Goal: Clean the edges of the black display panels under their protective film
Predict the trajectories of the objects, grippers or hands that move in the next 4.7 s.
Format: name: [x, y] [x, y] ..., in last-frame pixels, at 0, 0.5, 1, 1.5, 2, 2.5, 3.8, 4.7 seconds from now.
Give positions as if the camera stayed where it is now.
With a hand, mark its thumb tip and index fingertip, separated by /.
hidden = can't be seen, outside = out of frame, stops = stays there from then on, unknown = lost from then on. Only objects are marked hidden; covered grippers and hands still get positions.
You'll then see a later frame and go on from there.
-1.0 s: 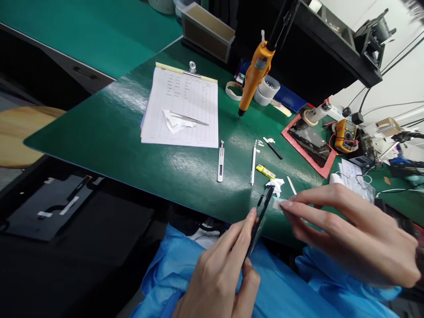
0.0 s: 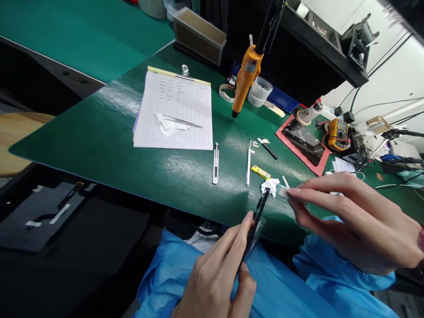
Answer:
small green and white eraser: [284, 192] [276, 188] [283, 197] [287, 187] [265, 203] [281, 196] [270, 204] [276, 206]
right hand: [299, 200]/[283, 193] [288, 201]/[275, 195] [302, 206]/[285, 199] [299, 196]/[284, 190] [285, 207]/[266, 204] [300, 202]/[287, 199] [291, 212]/[271, 205] [294, 214]/[279, 209]

